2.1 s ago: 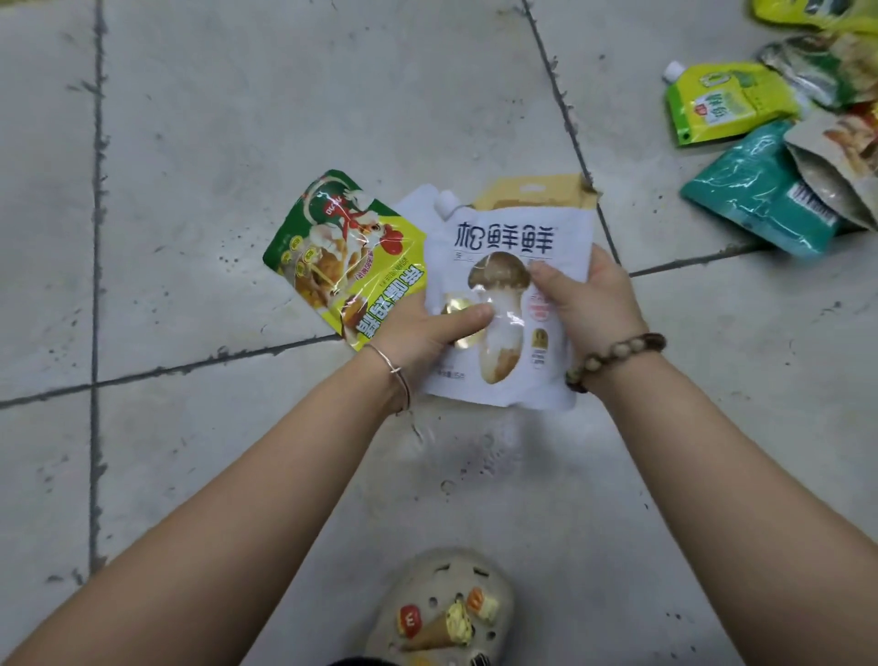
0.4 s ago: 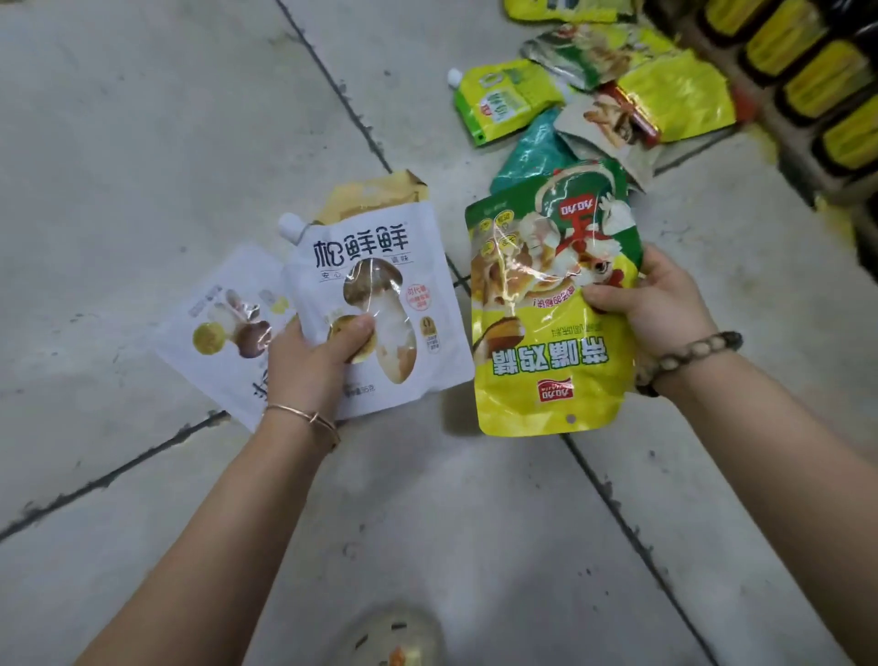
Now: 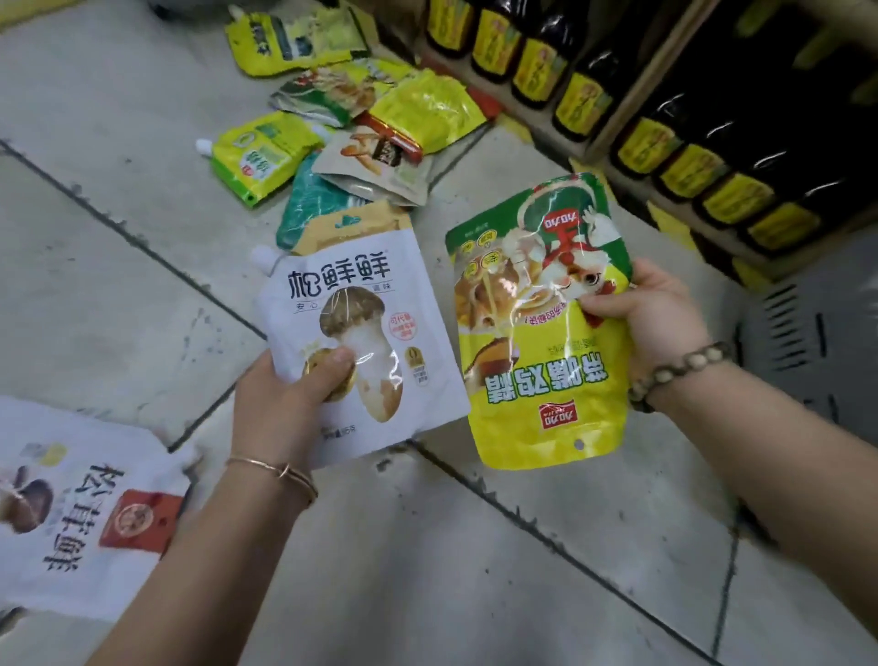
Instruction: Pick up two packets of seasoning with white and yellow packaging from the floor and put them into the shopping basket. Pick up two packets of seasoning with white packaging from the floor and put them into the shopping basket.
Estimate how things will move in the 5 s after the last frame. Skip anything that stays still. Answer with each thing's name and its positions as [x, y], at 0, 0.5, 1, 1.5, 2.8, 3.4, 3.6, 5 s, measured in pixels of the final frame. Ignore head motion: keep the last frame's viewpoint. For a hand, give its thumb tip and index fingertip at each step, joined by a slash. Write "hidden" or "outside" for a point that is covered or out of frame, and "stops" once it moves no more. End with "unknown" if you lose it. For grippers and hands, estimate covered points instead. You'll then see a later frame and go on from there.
white mushroom seasoning pouch with gold top: [362, 336] [699, 196] hidden outside outside hidden hidden hidden
yellow and green pouch with cartoon chicken: [545, 323] outside hidden outside outside hidden hidden hidden
white mushroom seasoning pouch with red label: [75, 505] [75, 505] [75, 505] [75, 505] [75, 505] [75, 505] [75, 505] [68, 467]
left hand: [348, 349]/[334, 338] [658, 205]/[677, 184] unknown
right hand: [565, 309]/[576, 264] outside unknown

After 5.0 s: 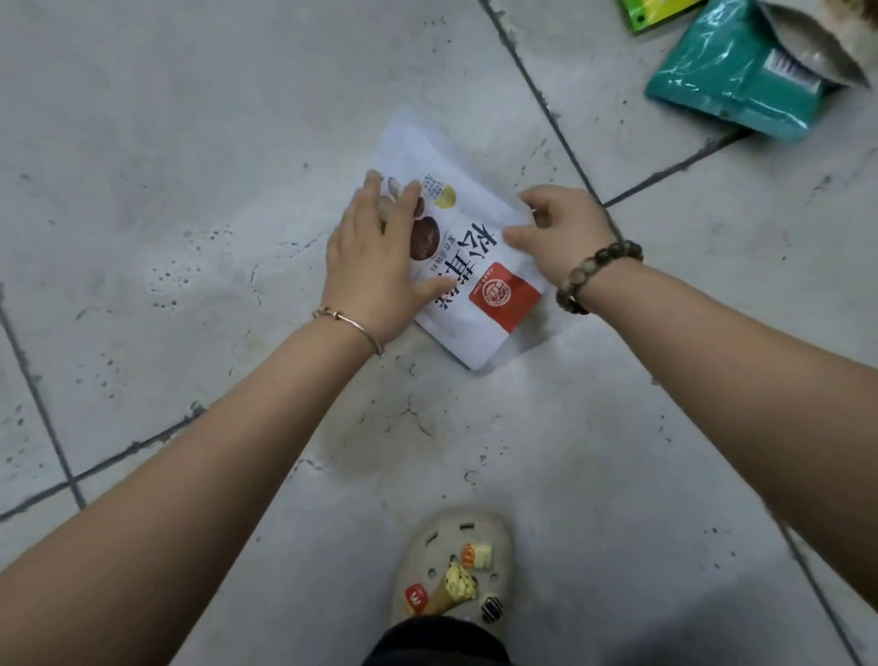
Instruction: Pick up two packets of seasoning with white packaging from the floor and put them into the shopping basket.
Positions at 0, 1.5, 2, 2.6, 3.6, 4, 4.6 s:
white mushroom seasoning pouch with red label: [442, 247] [664, 143] [661, 156] [811, 68] hidden hidden hidden
cream mushroom seasoning pouch: [830, 30] [835, 20] [799, 116] outside hidden hidden hidden
left hand: [451, 278]/[410, 178] [629, 144]/[625, 140] [634, 157]/[624, 149] [742, 81]/[741, 61] unknown
right hand: [503, 231]/[498, 216] [840, 54]/[854, 55] [810, 146]/[796, 162] outside unknown

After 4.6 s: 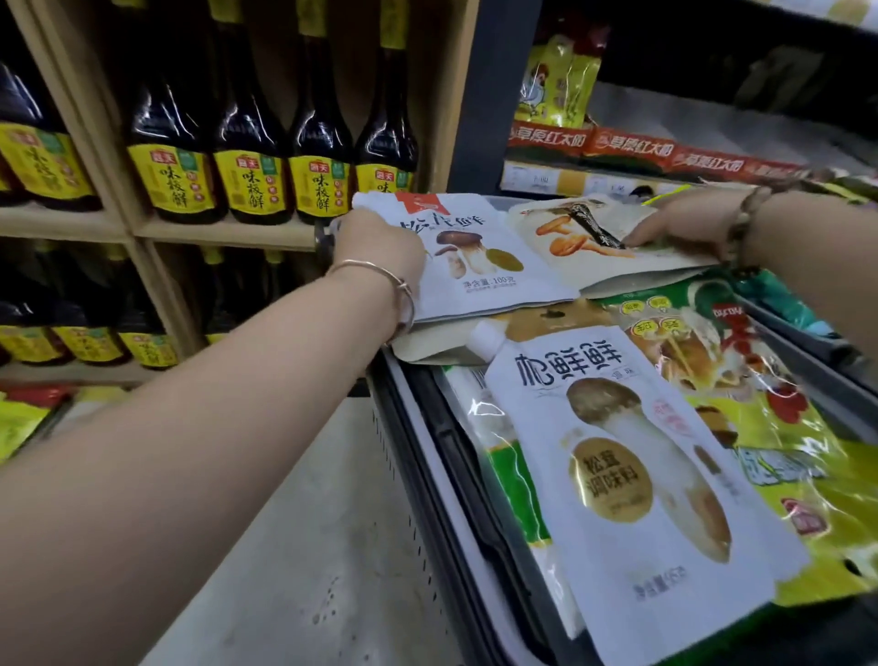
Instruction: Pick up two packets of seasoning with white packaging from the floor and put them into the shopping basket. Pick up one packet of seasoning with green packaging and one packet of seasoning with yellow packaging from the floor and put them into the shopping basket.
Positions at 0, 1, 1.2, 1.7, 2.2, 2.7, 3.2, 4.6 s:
white mushroom seasoning pouch with red label: [466, 254] [484, 268] [484, 264] [456, 262] stops
cream mushroom seasoning pouch: [604, 240] [552, 231] [545, 228] [539, 258] hidden hidden hidden hidden
left hand: [391, 234]/[393, 228] [491, 255]/[484, 249] [491, 249]/[485, 238] [309, 202]/[321, 175] outside outside outside outside
right hand: [615, 241]/[633, 236] [516, 240]/[524, 214] [514, 240]/[522, 212] [365, 202]/[368, 137] outside outside outside outside

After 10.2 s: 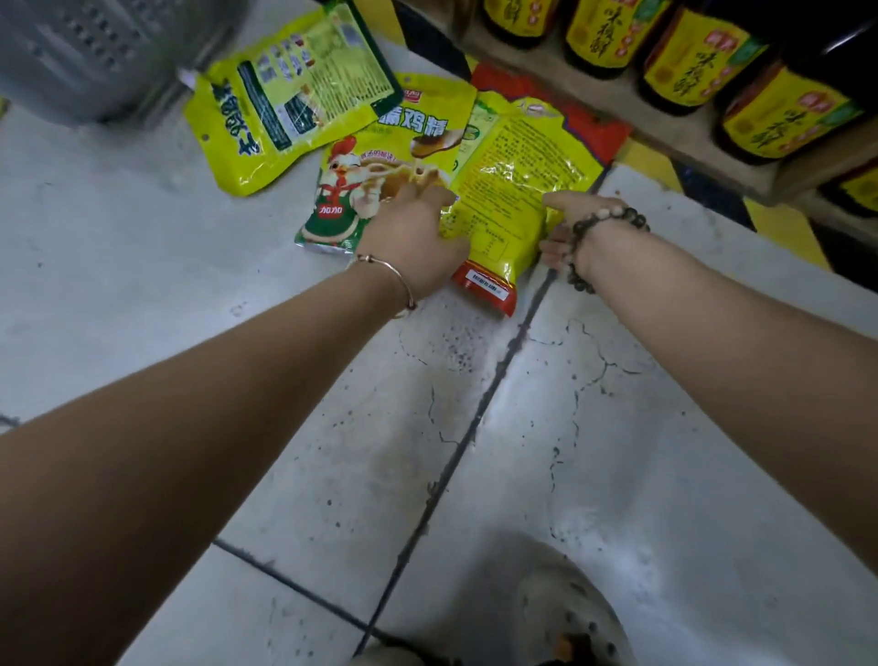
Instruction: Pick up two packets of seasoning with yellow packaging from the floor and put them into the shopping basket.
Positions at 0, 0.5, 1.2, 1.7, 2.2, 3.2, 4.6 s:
large yellow bag with red ends: [524, 189] [533, 187] [368, 287] [270, 304] [332, 293] hidden hidden
yellow and green pouch with cartoon chicken: [384, 165] [384, 165] [384, 165] [372, 166] [536, 181] hidden hidden
left hand: [463, 235]/[450, 191] [461, 247]/[444, 192] [352, 289]/[348, 263] [242, 308]/[240, 285] [320, 317]/[315, 283] unknown
right hand: [545, 207]/[556, 207] [535, 173]/[559, 161] [458, 184]/[465, 220] [412, 178]/[436, 185] [581, 232]/[585, 201] unknown

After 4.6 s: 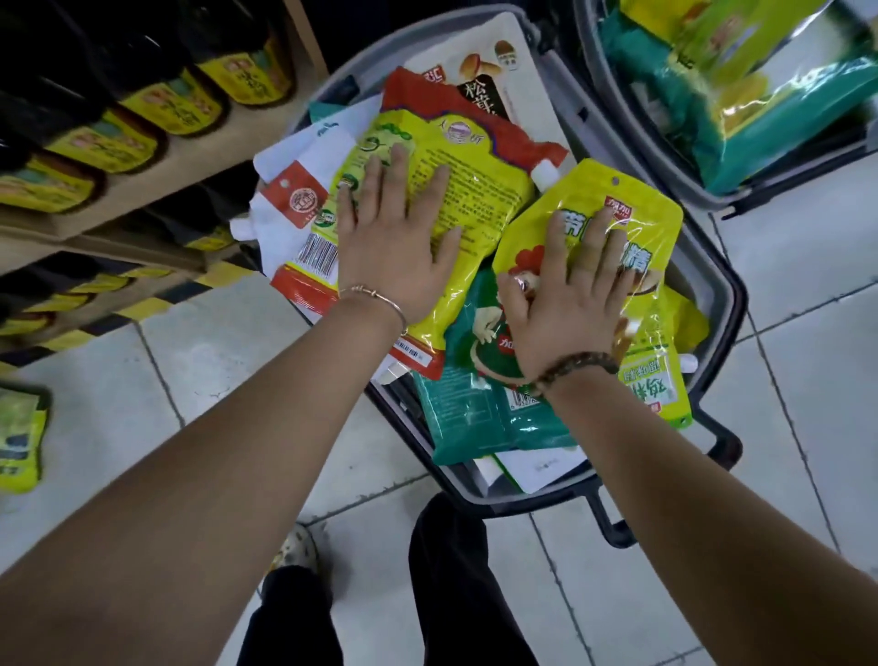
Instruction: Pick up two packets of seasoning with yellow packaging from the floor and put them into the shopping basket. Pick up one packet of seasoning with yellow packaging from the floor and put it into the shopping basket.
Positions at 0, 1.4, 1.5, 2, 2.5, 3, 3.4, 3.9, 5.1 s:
large yellow bag with red ends: [418, 220] hidden hidden hidden hidden hidden hidden hidden [386, 296]
yellow and green pouch with cartoon chicken: [576, 275] hidden hidden hidden hidden hidden hidden hidden [465, 346]
yellow spouted pouch with dark green base: [19, 439] [19, 439] [19, 439] [19, 439] [12, 432] outside outside outside [287, 277]
left hand: [454, 226]/[437, 165] outside outside [39, 484]/[37, 489] [67, 433]/[4, 427] outside outside outside [249, 259]/[250, 253]
right hand: [507, 269]/[561, 214] outside outside [15, 423]/[15, 406] [32, 402]/[53, 389] outside outside outside [385, 399]/[403, 378]

